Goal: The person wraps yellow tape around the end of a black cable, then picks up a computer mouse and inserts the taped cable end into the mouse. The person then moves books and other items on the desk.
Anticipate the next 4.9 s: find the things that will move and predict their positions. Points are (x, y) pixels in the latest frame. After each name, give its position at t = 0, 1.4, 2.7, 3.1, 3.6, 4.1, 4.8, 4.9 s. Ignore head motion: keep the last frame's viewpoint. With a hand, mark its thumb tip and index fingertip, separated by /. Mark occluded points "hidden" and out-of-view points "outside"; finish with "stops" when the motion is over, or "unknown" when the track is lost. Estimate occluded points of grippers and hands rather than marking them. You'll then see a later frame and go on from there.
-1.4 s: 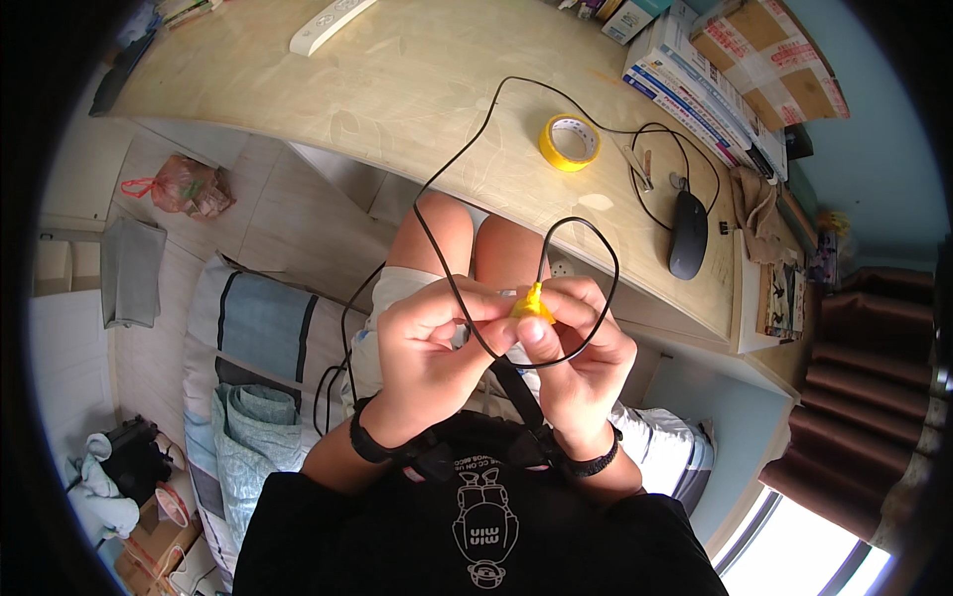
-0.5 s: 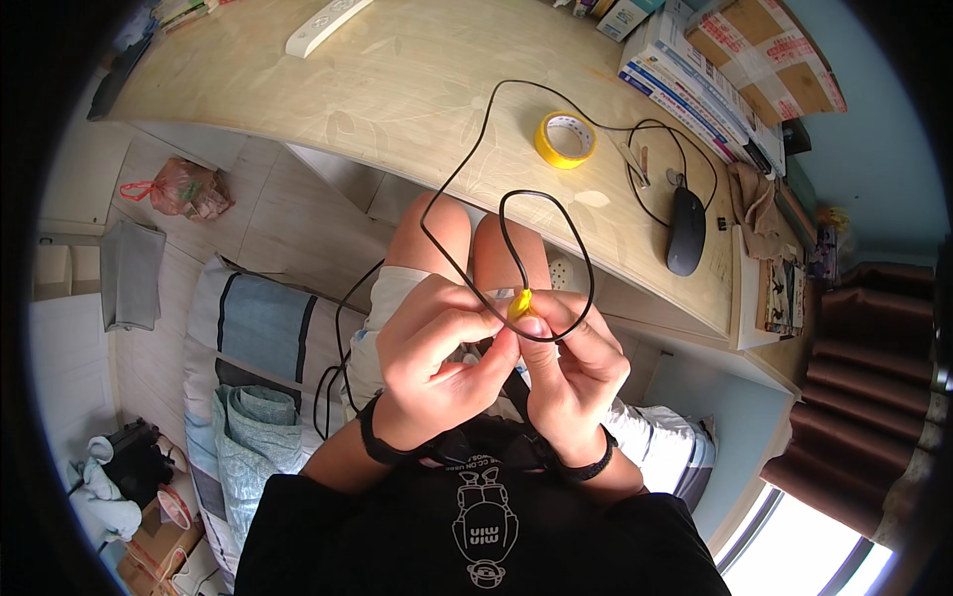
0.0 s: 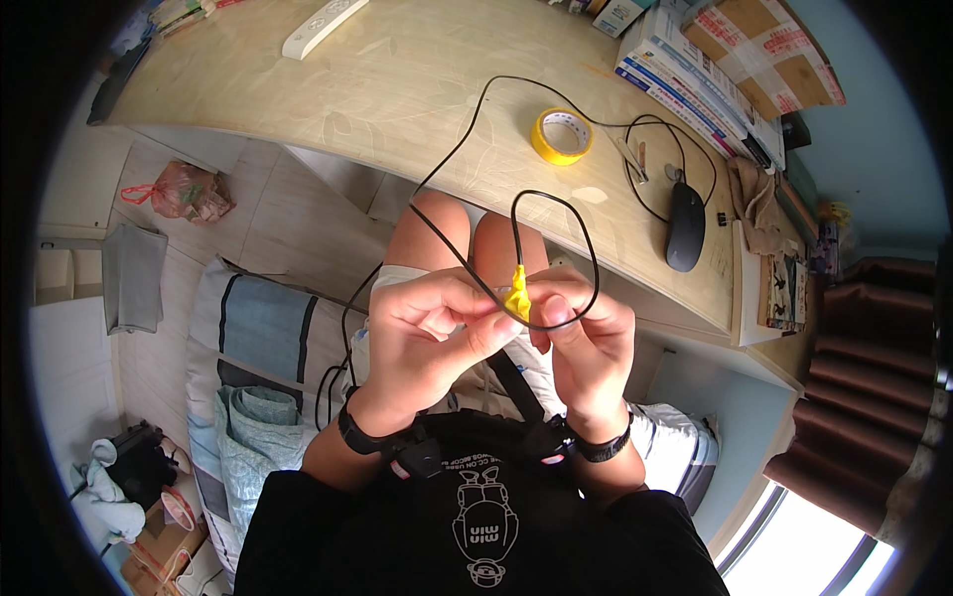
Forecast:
black cable with yellow-taped USB plug: (517, 295) (533, 292) (504, 284) (490, 289) (476, 304) (489, 286) (477, 299) (481, 301)
left hand: (506, 324)/(498, 310) (509, 323)/(506, 318) (513, 310)/(510, 288) (452, 283)/(491, 304) (455, 301)/(484, 311) (468, 304)/(467, 311) (474, 310)/(468, 303) (473, 316)/(470, 310)
right hand: (556, 305)/(530, 294) (516, 304)/(528, 296) (517, 316)/(520, 297) (530, 289)/(511, 251) (482, 275)/(484, 283) (479, 296)/(475, 289) (491, 303)/(497, 286) (490, 311)/(494, 297)

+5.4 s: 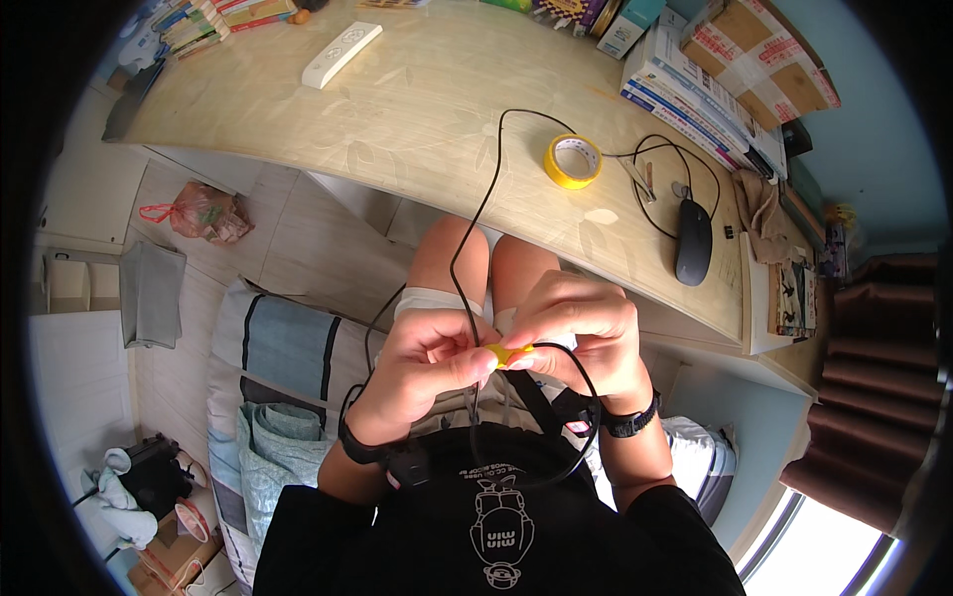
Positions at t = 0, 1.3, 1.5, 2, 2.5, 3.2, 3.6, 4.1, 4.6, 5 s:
black computer mouse: (692, 243) (692, 243) (692, 243) (692, 243) (692, 243) (692, 243) (692, 243) (689, 234) (711, 274) (668, 299)
black cable with yellow-taped USB plug: (506, 356) (510, 308) (508, 310) (481, 277) (520, 245) (538, 241) (507, 257) (504, 283) (523, 300) (530, 311)
left hand: (492, 357)/(498, 358) (363, 248)/(444, 251) (266, 248)/(360, 195) (462, 245)/(468, 239) (468, 244)/(484, 238) (478, 248)/(508, 255) (481, 244)/(493, 266) (481, 276)/(486, 270) (506, 296)/(507, 285) (512, 308)/(511, 296)
right hand: (511, 368)/(512, 340) (523, 300)/(514, 300) (515, 305)/(507, 301) (473, 299)/(475, 280) (549, 248)/(535, 257) (571, 229)/(559, 236) (537, 271)/(539, 258) (654, 246)/(712, 223) (744, 284)/(701, 251) (709, 299)/(647, 278)

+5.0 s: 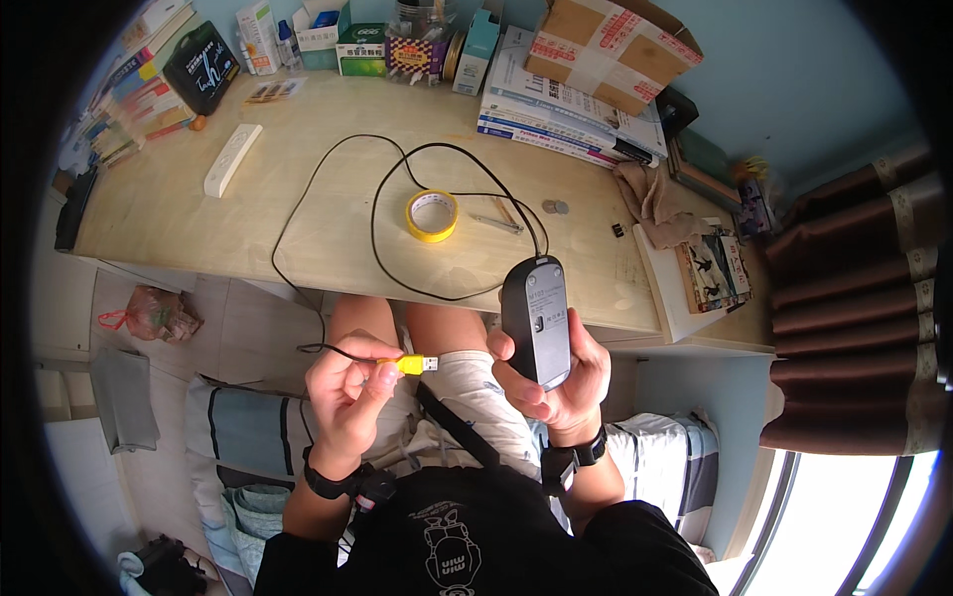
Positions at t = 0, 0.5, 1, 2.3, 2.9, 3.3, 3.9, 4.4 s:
black computer mouse: (538, 322) (517, 333) (438, 386) (432, 406) (437, 394) (430, 380) (415, 368) (433, 341)
black cable with yellow-taped USB plug: (410, 365) (415, 376) (338, 365) (331, 376) (363, 393) (376, 382) (372, 372) (359, 360)
left hand: (391, 366)/(391, 356) (387, 369)/(396, 368) (352, 382)/(410, 338) (338, 403)/(404, 359) (347, 376)/(399, 342) (401, 401)/(414, 331) (358, 328)/(410, 335) (390, 329)/(400, 336)
right hand: (586, 309)/(507, 309) (581, 321)/(488, 309) (448, 428)/(489, 304) (460, 431)/(462, 350) (452, 436)/(464, 347) (450, 445)/(457, 337) (463, 392)/(454, 344) (471, 365)/(449, 355)

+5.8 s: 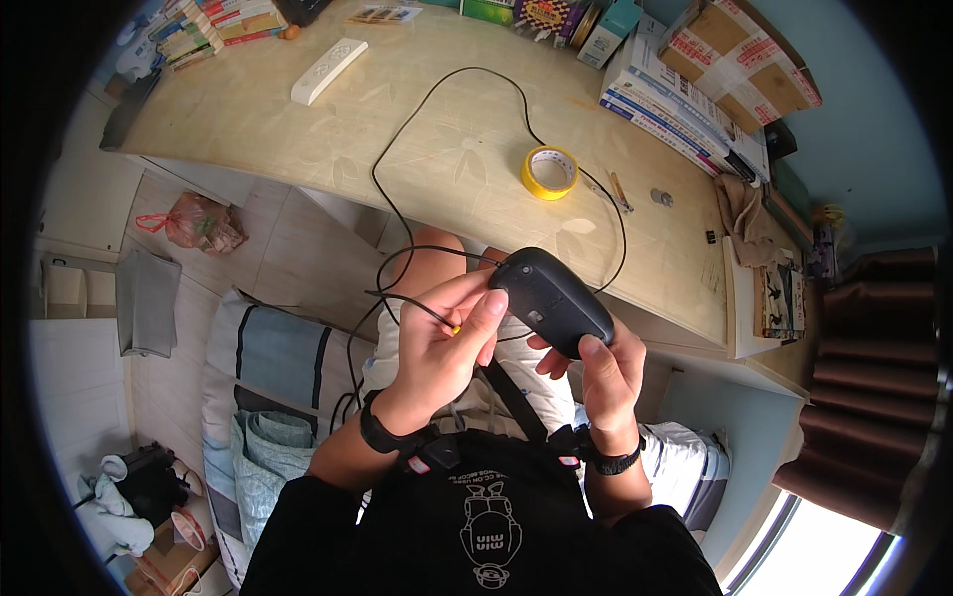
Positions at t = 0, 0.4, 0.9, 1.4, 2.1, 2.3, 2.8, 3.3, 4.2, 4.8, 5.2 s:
black computer mouse: (551, 302) (554, 302) (547, 304) (542, 303) (513, 324) (513, 327) (510, 328) (511, 332) (542, 292) (537, 305) (437, 303)
black cable with yellow-taped USB plug: (454, 329) (455, 329) (447, 325) (443, 321) (447, 324) (445, 331) (429, 330) (430, 331) (410, 359) (444, 322) (402, 220)
left hand: (502, 295)/(516, 274) (503, 297)/(517, 268) (493, 296)/(509, 267) (490, 294)/(505, 269) (488, 301)/(497, 261) (484, 300)/(499, 262) (471, 305)/(500, 265) (471, 305)/(501, 262) (475, 344)/(485, 339) (482, 323)/(495, 284) (450, 330)/(480, 302)
right hand: (591, 335)/(555, 315) (593, 336)/(556, 309) (584, 341)/(555, 314) (572, 342)/(555, 323) (561, 353)/(520, 341) (562, 354)/(517, 342) (559, 352)/(519, 339) (560, 357)/(521, 344) (592, 325)/(547, 311) (551, 350)/(549, 307) (535, 326)/(549, 293)

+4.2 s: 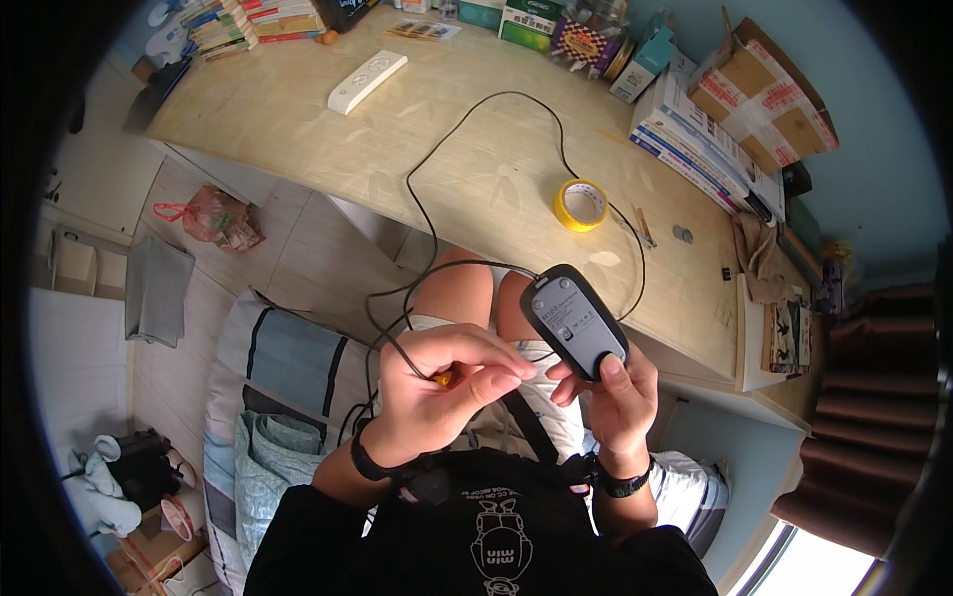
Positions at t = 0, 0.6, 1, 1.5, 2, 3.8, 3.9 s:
black computer mouse: (573, 322) (567, 334) (472, 327) (467, 344) (481, 340) (481, 94) (480, 94)
black cable with yellow-taped USB plug: (444, 378) (476, 344) (442, 240) (442, 234) (458, 229) (493, 139) (493, 139)
left hand: (510, 368)/(518, 364) (517, 349)/(525, 311) (482, 352)/(510, 327) (488, 382)/(505, 348) (500, 369)/(521, 345) (475, 163)/(489, 107) (479, 171)/(490, 114)
right hand: (616, 355)/(572, 339) (575, 377)/(575, 336) (560, 353)/(576, 323) (629, 246)/(640, 235) (649, 213)/(652, 217) (637, 360)/(642, 360) (642, 359)/(647, 359)

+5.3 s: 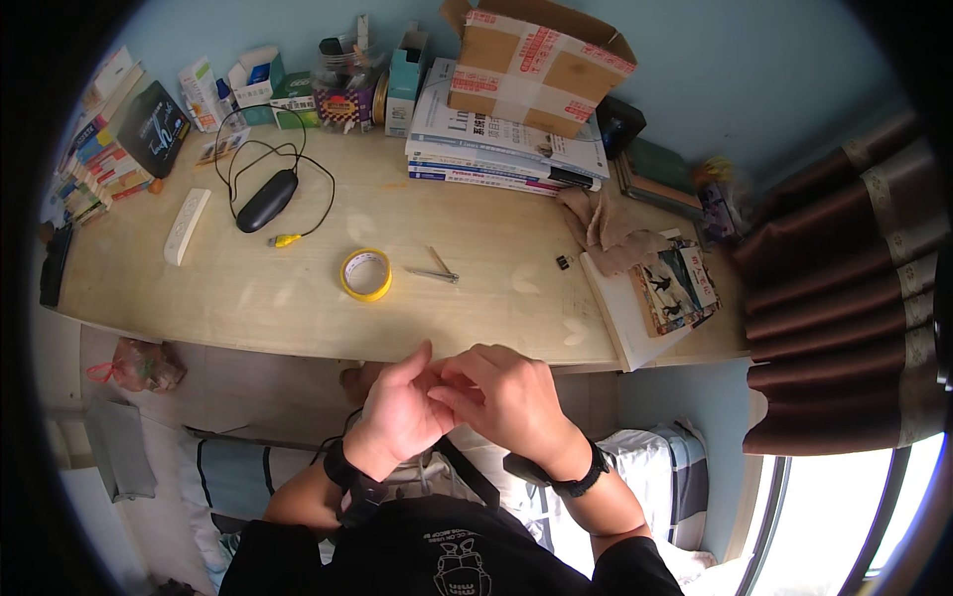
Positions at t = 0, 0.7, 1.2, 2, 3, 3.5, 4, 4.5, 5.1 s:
crumpled brown cloth: (605, 231) (605, 231) (605, 231) (605, 231) (605, 231) (605, 231) (605, 231) (605, 231) (628, 251)
left hand: (422, 343)/(468, 364) (418, 364)/(438, 380) (429, 362)/(429, 394) (403, 375)/(401, 407) (309, 430)/(302, 452) (384, 133)/(359, 170) (476, 47)/(433, 77) (450, 183)/(459, 197) (489, 310)/(475, 308)
right hand: (443, 385)/(457, 368) (562, 282)/(563, 267) (567, 272)/(568, 260) (642, 62)/(648, 51) (815, 136)/(807, 134) (525, 166)/(524, 127) (560, 90)/(569, 79) (655, 137)/(665, 133) (659, 244)/(661, 244)

